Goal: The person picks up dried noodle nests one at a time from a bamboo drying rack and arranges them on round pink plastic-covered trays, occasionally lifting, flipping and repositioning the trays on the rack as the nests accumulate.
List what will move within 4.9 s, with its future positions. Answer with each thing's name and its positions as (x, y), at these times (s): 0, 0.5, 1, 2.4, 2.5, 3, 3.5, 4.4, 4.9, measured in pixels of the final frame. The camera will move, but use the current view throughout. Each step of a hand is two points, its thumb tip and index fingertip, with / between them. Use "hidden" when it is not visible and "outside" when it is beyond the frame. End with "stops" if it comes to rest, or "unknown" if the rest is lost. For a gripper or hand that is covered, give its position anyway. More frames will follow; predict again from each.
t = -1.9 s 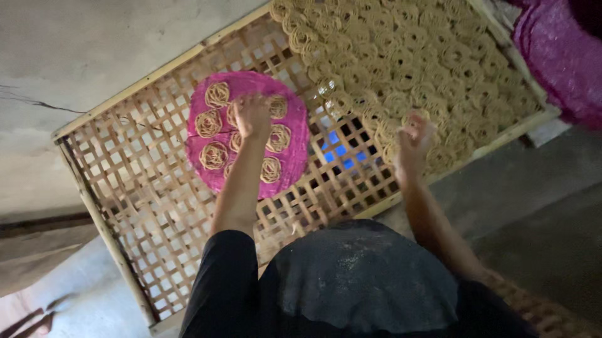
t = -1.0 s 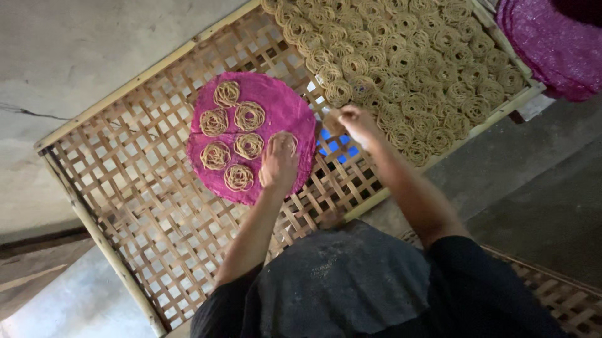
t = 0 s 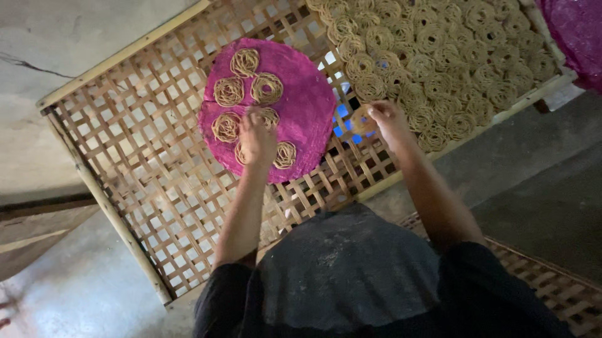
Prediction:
round pink plastic sheet: (268, 110) (268, 110) (268, 110) (268, 110) (273, 121) (263, 117) (295, 117) (291, 107) (286, 103)
noodle nest: (363, 119) (383, 107) (383, 107) (383, 107) (383, 107) hidden hidden hidden hidden
noodle nest: (266, 119) (268, 121) (381, 134) (395, 126) (395, 126) hidden hidden hidden hidden
noodle nest: (283, 155) (283, 155) (292, 160) (410, 146) (410, 146) hidden hidden hidden hidden
noodle nest: (243, 154) (243, 154) (243, 154) (269, 159) (276, 164) (305, 159) (352, 51) outside outside
noodle nest: (245, 63) (245, 63) (245, 63) (245, 63) (245, 63) (245, 63) (245, 63) (245, 63) (267, 63)
left hand: (273, 126)/(260, 111) (273, 112)/(265, 116) (296, 166)/(288, 143) (265, 160)/(259, 152) (271, 160)/(263, 152) (311, 159)/(304, 146) (240, 110)/(224, 103) (223, 110)/(225, 108) (233, 98)/(237, 96)
right hand: (371, 108)/(370, 103) (358, 122)/(363, 110) (385, 133)/(378, 125) (352, 157)/(349, 148) (312, 170)/(309, 162) (323, 169)/(318, 167) (357, 45)/(355, 40) (259, 29)/(263, 33) (286, 85)/(281, 85)

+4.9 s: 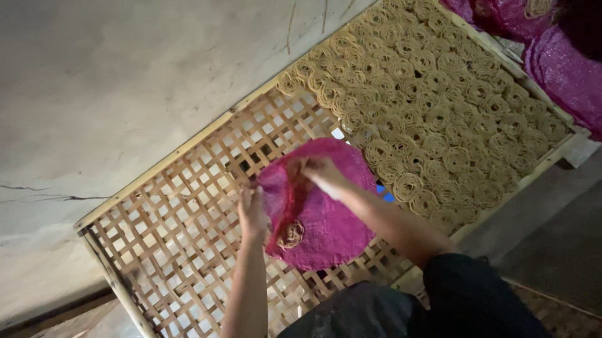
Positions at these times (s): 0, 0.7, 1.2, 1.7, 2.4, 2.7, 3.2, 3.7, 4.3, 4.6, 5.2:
round pink plastic sheet: (318, 204) (303, 201) (300, 203) (282, 203) (283, 197) (279, 195) (265, 192) (269, 193) (263, 192) (265, 191) (267, 183)
noodle nest: (295, 169) (273, 188) (273, 193) (310, 111) (303, 101) (303, 101) hidden hidden hidden hidden hidden
noodle nest: (309, 203) (309, 203) (309, 203) (309, 203) (260, 186) (279, 181) (312, 110) (312, 111) (312, 111) (312, 111) hidden
noodle nest: (224, 228) (224, 228) (224, 228) (224, 228) (224, 228) (224, 228) (224, 228) (224, 228) (323, 126) stops
noodle nest: (291, 234) (291, 234) (291, 234) (291, 234) (291, 234) (291, 234) (291, 234) (291, 234) (291, 234) (291, 234) (305, 208)
left hand: (257, 190)/(261, 187) (245, 204)/(232, 199) (244, 205)/(225, 199) (227, 208)/(210, 203) (243, 202)/(246, 193) (249, 203)/(258, 196) (226, 232)/(223, 220) (243, 225)/(249, 220) (218, 235)/(223, 231) (246, 249)/(246, 247) (269, 227)/(272, 214)
right hand: (306, 171)/(301, 170) (285, 188)/(288, 178) (285, 195)/(281, 185) (308, 108)/(307, 106) (271, 172)/(278, 166) (278, 180)/(283, 180) (316, 103)/(315, 98) (280, 166)/(279, 166) (331, 120)/(326, 117) (331, 118)/(332, 107) (307, 195)/(302, 196)

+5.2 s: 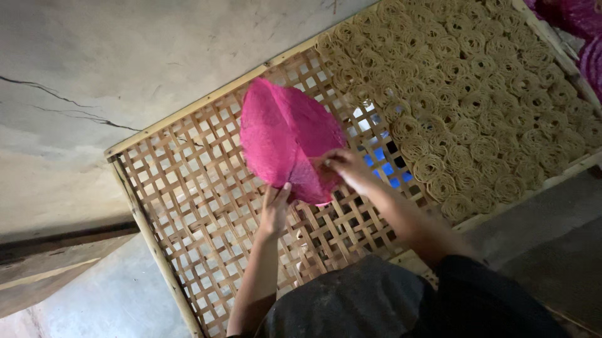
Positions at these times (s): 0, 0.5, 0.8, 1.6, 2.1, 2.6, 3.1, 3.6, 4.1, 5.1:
round pink plastic sheet: (291, 141) (278, 169) (282, 167) (509, 77) outside outside stops
round crimson plastic sheet: hidden hidden hidden outside outside outside outside (469, 40) (267, 161) (255, 204)
stack of round pink plastic sheets: hidden hidden hidden hidden outside outside outside (479, 43) (269, 163) (258, 191)
noodle nest: (325, 170) (369, 114) (366, 103) hidden hidden hidden hidden hidden hidden hidden
noodle nest: hidden hidden hidden hidden hidden hidden hidden hidden (294, 105) (303, 162)
left hand: (285, 184)/(289, 173) (252, 218)/(247, 208) (266, 215)/(261, 205) (377, 199)/(367, 181) (535, 63)/(523, 57) outside outside unknown
right hand: (326, 161)/(321, 161) (370, 104)/(370, 95) (369, 104)/(375, 82) outside outside outside outside outside (501, 191)/(511, 183) (328, 167)/(321, 167)

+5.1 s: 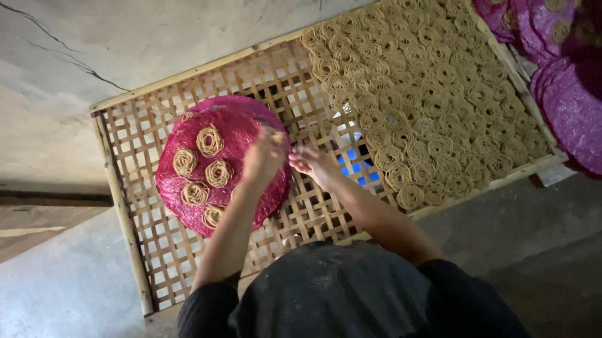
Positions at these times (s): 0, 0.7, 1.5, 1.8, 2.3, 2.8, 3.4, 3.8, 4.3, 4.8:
noodle nest: (276, 139) (345, 115) (353, 116) hidden hidden hidden hidden hidden hidden hidden
noodle nest: hidden (261, 172) (362, 134) hidden hidden hidden hidden hidden hidden hidden
noodle nest: (210, 141) (210, 141) (206, 138) (208, 138) (336, 156) (364, 147) (368, 150) (368, 150) hidden hidden
noodle nest: (219, 173) (219, 173) (219, 173) (219, 173) (219, 173) (223, 173) (370, 172) (373, 170) (373, 170) hidden
noodle nest: (248, 198) (248, 198) (248, 198) (248, 198) (248, 198) (248, 198) (248, 198) (251, 199) (377, 188) (383, 187)
noodle nest: (214, 217) (214, 217) (214, 217) (214, 217) (214, 217) (214, 217) (214, 217) (214, 217) (214, 217) (226, 219)
left hand: (262, 131)/(273, 130) (252, 171)/(244, 162) (213, 147)/(200, 138) (215, 136)/(208, 134) (244, 169)/(228, 147) (227, 165)/(223, 166) (250, 200)/(245, 178) (261, 201)/(261, 199) (228, 215)/(224, 193) (243, 220)/(239, 218)
right hand: (301, 150)/(295, 151) (348, 115)/(351, 100) (363, 134)/(363, 121) (338, 146)/(342, 132) (345, 158)/(340, 157) (365, 155)/(377, 141) (371, 174)/(372, 162) (326, 194)/(324, 189) (377, 191)/(378, 179) (340, 207)/(338, 198)

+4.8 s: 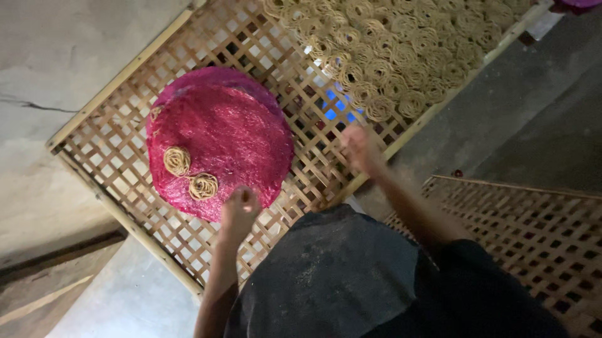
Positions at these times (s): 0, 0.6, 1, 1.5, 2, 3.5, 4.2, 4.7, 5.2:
round crimson plastic sheet: (219, 153) (219, 153) (219, 153) (219, 153) (219, 153) (219, 153) (261, 80) outside outside
noodle nest: (245, 198) (393, 125) (380, 113) hidden hidden hidden hidden hidden hidden
noodle nest: (177, 161) (177, 161) (179, 159) (253, 77) outside outside hidden hidden hidden
noodle nest: (203, 186) (203, 186) (203, 186) (203, 186) (213, 196) (243, 17) hidden hidden hidden
noodle nest: hidden hidden hidden hidden hidden hidden hidden (203, 123) (230, 117)
left hand: (259, 194)/(255, 194) (197, 176)/(168, 172) (183, 165)/(176, 168) (228, 142)/(211, 132) (211, 194)/(199, 196) (201, 213)/(179, 212) (196, 199)/(177, 197) (203, 125)/(183, 115) (244, 127)/(220, 114)
right hand: (346, 145)/(341, 137) (400, 121)/(404, 118) (373, 119)/(376, 106) (249, 69)/(247, 64) outside (242, 43)/(236, 26) (324, 38)/(331, 36) (430, 6)/(440, 7) (243, 115)/(235, 118)

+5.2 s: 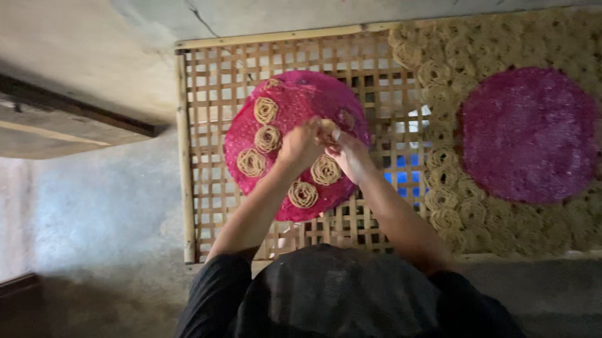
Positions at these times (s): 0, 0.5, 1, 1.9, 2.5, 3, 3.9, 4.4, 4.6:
noodle nest: (326, 131) (402, 78) (407, 77) hidden hidden hidden hidden hidden hidden
noodle nest: (325, 133) (324, 135) (338, 140) (408, 95) hidden hidden hidden hidden hidden
noodle nest: (325, 170) (325, 170) (325, 170) (328, 173) (403, 128) (408, 123) hidden hidden hidden
noodle nest: (265, 110) (265, 110) (265, 110) (265, 110) (265, 110) (270, 107) (417, 133) hidden hidden
noodle nest: (267, 139) (267, 139) (267, 139) (267, 139) (267, 139) (267, 139) (272, 137) (372, 163) (410, 158)
left hand: (328, 145)/(318, 119) (321, 140)/(313, 120) (339, 146)/(341, 136) (327, 167)/(323, 157) (277, 120)/(255, 107) (281, 96)/(266, 98) (272, 130)/(265, 125) (320, 170)/(311, 151) (291, 162)/(283, 143)
right hand: (335, 136)/(327, 132) (402, 68)/(407, 55) (366, 127)/(364, 133) (409, 103)/(416, 87) (408, 124)/(408, 119) (397, 118)/(405, 106) (411, 139)/(421, 125) (377, 161)/(370, 154) (412, 158)/(416, 151)

